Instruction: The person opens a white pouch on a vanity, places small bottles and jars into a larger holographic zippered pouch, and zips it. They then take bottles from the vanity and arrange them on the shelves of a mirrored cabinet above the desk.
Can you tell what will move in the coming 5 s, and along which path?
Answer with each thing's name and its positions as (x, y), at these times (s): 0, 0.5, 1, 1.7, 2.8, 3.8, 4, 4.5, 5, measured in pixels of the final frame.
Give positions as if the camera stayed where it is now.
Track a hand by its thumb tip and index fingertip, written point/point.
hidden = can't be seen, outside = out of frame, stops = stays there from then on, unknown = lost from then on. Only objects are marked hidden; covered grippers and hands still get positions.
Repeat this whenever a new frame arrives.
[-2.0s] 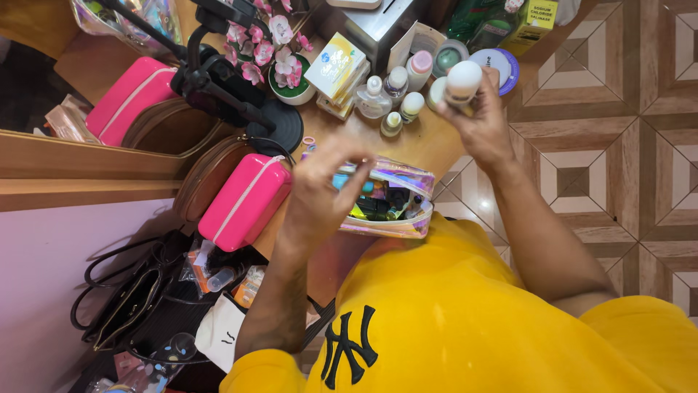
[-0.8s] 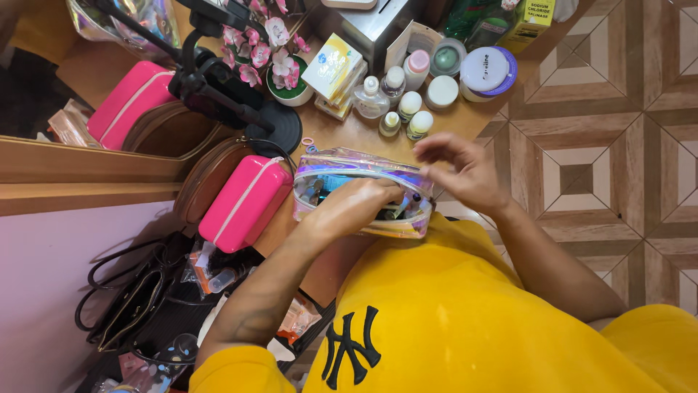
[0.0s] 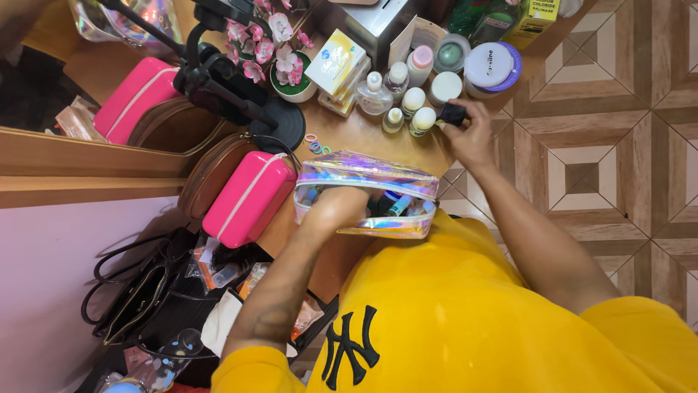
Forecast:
holographic zippered pouch: (366, 196) (369, 196) (372, 192) (369, 198) (363, 203) (348, 240) (346, 241) (344, 237) (359, 226)
tall black spray bottle: hidden hidden (378, 195) (387, 125) (365, 124) stops
clear green bottle: hidden hidden hidden (344, 191) (338, 191) (384, 153) (379, 150) (385, 147) (385, 147)
slim white bottle: hidden hidden hidden hidden hidden (336, 232) (336, 232) (335, 224) (372, 193)
left hand: (364, 209)/(380, 193) (359, 201)/(371, 190) (360, 216)/(366, 182) (348, 211)/(346, 205) (337, 263)/(339, 248) (321, 270)/(321, 258) (322, 269)/(321, 252) stops
right hand: (444, 126)/(450, 103) (458, 127)/(471, 103) (422, 177)/(420, 158) (392, 131)/(391, 109) (360, 212)/(359, 186) (394, 143)/(398, 136) (380, 145)/(383, 134) (356, 236)/(343, 229) (340, 223)/(340, 213)

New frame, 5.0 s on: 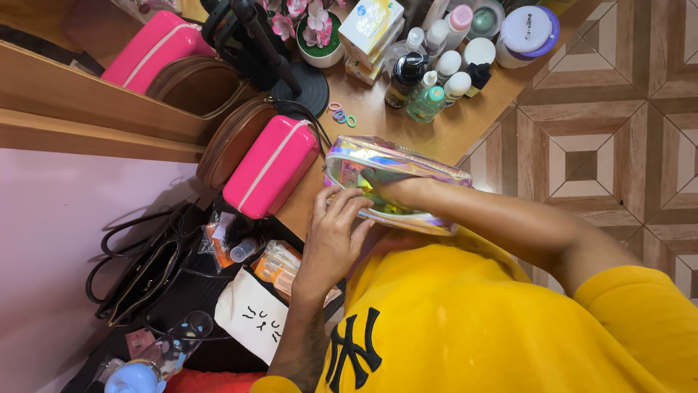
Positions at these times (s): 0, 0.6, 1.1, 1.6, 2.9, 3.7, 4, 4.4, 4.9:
slim white bottle: (417, 145) (482, 89) (449, 101) stops
tiny bottle with grey cap: hidden hidden hidden hidden (412, 200) (479, 97) (461, 100) stops
left hand: (369, 224)/(368, 205) (367, 206)/(371, 194) (382, 213)/(382, 195) (367, 230)/(368, 225) (401, 210)/(410, 192) (404, 205)/(406, 207) (398, 202)/(409, 198) (431, 178)/(432, 173) (407, 190)/(416, 174)
right hand: (368, 190)/(365, 181) (473, 107)/(490, 71) (444, 111)/(455, 88) (439, 198)/(420, 170) (430, 166)/(423, 143) (462, 108)/(472, 100) (460, 119)/(480, 94) (448, 179)/(440, 176) (431, 172)/(424, 153)

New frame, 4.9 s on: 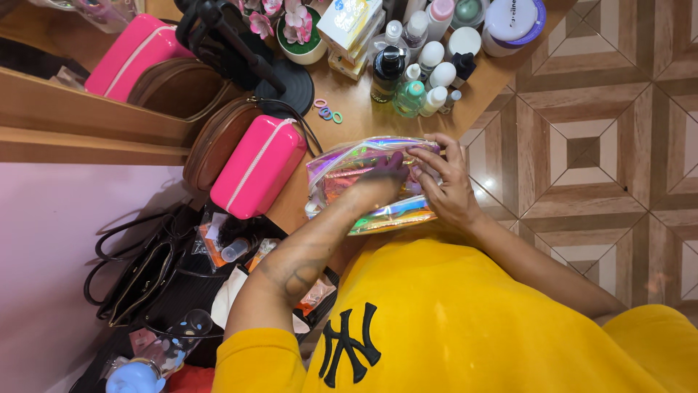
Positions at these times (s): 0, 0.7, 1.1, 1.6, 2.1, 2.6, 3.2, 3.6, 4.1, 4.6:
orange tube with clear cap: hidden (367, 183) (388, 145) (341, 105) hidden hidden (336, 121) stops
thin vial with black cap: hidden hidden (403, 155) (435, 108) (406, 117) (382, 124) (380, 136) stops
left hand: (399, 188)/(408, 171) (371, 196)/(373, 167) (406, 172)/(385, 144) (352, 118)/(346, 110) (359, 123)/(361, 111) (358, 114)/(365, 102) (387, 168)/(393, 158) (390, 191)/(398, 177) (421, 197)/(432, 167) (412, 189)/(421, 168)
right hand: (418, 172)/(410, 153) (413, 177)/(407, 158) (412, 165)/(406, 150) (455, 107)/(446, 99) (385, 128)/(382, 125) (376, 127)/(372, 117) (420, 203)/(403, 153) (423, 204)/(399, 152) (423, 204)/(401, 149) (420, 206)/(402, 136)

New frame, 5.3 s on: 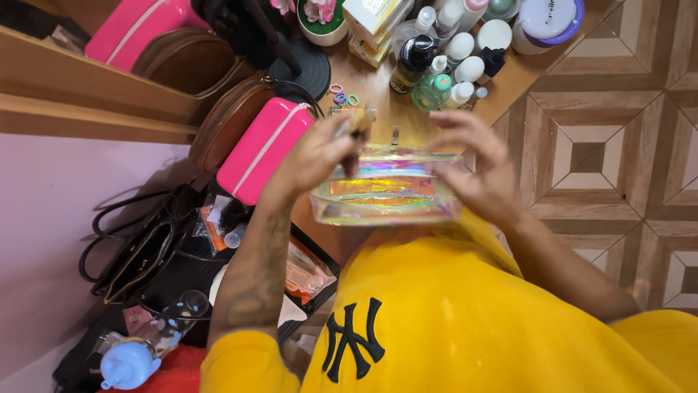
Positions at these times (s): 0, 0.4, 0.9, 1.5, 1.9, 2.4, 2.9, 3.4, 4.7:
holographic zippered pouch: (385, 188) (391, 187) (391, 187) (389, 187) (399, 225) outside (228, 337) (219, 325) hidden
tiny jar with blue lid: hidden (385, 103) (381, 102) (359, 95) stops
small clear glass vial: (358, 124) (396, 97) (390, 124) (361, 145) (361, 145) (361, 145) (361, 145) (361, 145) hidden
white pouch with cat face: (251, 297) (251, 297) (251, 297) (251, 297) (251, 297) (251, 297) (256, 268) (262, 269) hidden
left hand: (355, 140)/(370, 130) (390, 109)/(391, 91) (376, 112)/(386, 92) (348, 231)/(337, 154) (368, 264)/(343, 249) outside (237, 372)/(216, 379) (252, 343)/(211, 357) outside
right hand: (424, 168)/(429, 143) (404, 100)/(398, 85) (403, 122)/(391, 110) (445, 232)/(421, 142) (441, 220)/(420, 206) (333, 346)/(303, 336) (268, 383)/(247, 373) (279, 371)/(267, 352) outside

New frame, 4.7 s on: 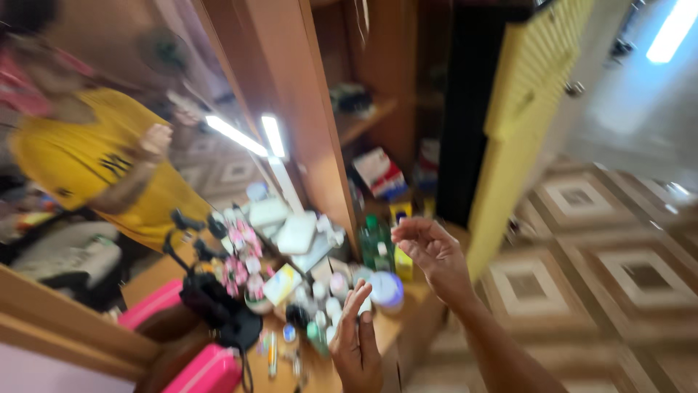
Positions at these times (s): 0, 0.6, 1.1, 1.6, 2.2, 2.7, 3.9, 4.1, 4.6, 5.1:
black rounded case: hidden (358, 110) (358, 110) (358, 110) (358, 110) (358, 110) (373, 91) (373, 93) (357, 116) (355, 110)
stack of colourful cards: hidden (356, 85) (356, 85) (356, 85) (356, 85) (356, 85) (356, 85) (353, 85) (346, 88) (331, 93)
left hand: (364, 314)/(364, 290) (397, 199)/(391, 176) (403, 185)/(390, 169) outside outside unknown
right hand: (405, 245)/(402, 226) (426, 131)/(441, 88) outside outside outside outside (408, 79)/(400, 40) (419, 54)/(399, 37) (360, 70)/(374, 57) (337, 89)/(346, 88)

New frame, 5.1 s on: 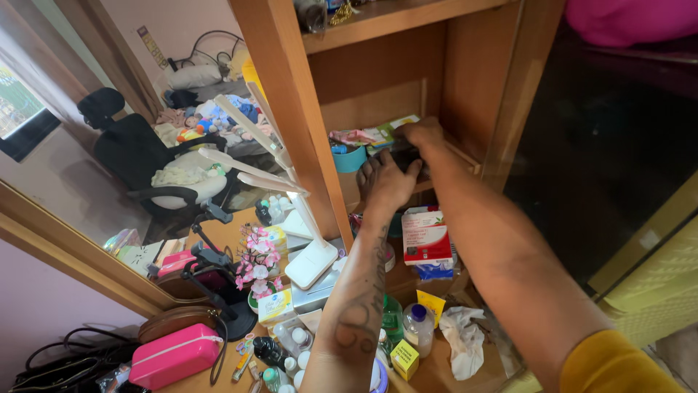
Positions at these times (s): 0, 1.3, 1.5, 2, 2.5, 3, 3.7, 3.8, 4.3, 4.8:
black rounded case: (404, 159) (406, 156) (402, 160) (420, 183) (420, 183) (420, 183) (420, 183) (419, 182) (447, 118) (412, 150)
stack of colourful cards: (393, 132) (396, 103) (390, 114) (432, 129) (424, 138) (384, 125) (374, 135) stops
left hand: (420, 165)/(383, 151) (419, 161)/(386, 142) (419, 164)/(385, 142) (411, 162)/(381, 124) (396, 163)/(384, 134) (367, 161)/(364, 154) (388, 162)/(391, 142) (387, 161)/(389, 141) (385, 160)/(391, 138) (398, 168)/(395, 130)
right hand: (397, 131)/(410, 134) (397, 107)/(410, 79) (392, 130)/(405, 85) (429, 139)/(439, 97) (422, 143)/(443, 99) (383, 141)/(395, 111) (415, 180)/(408, 132) (422, 196)/(413, 145) (434, 129)/(452, 95) (405, 138)/(412, 137)

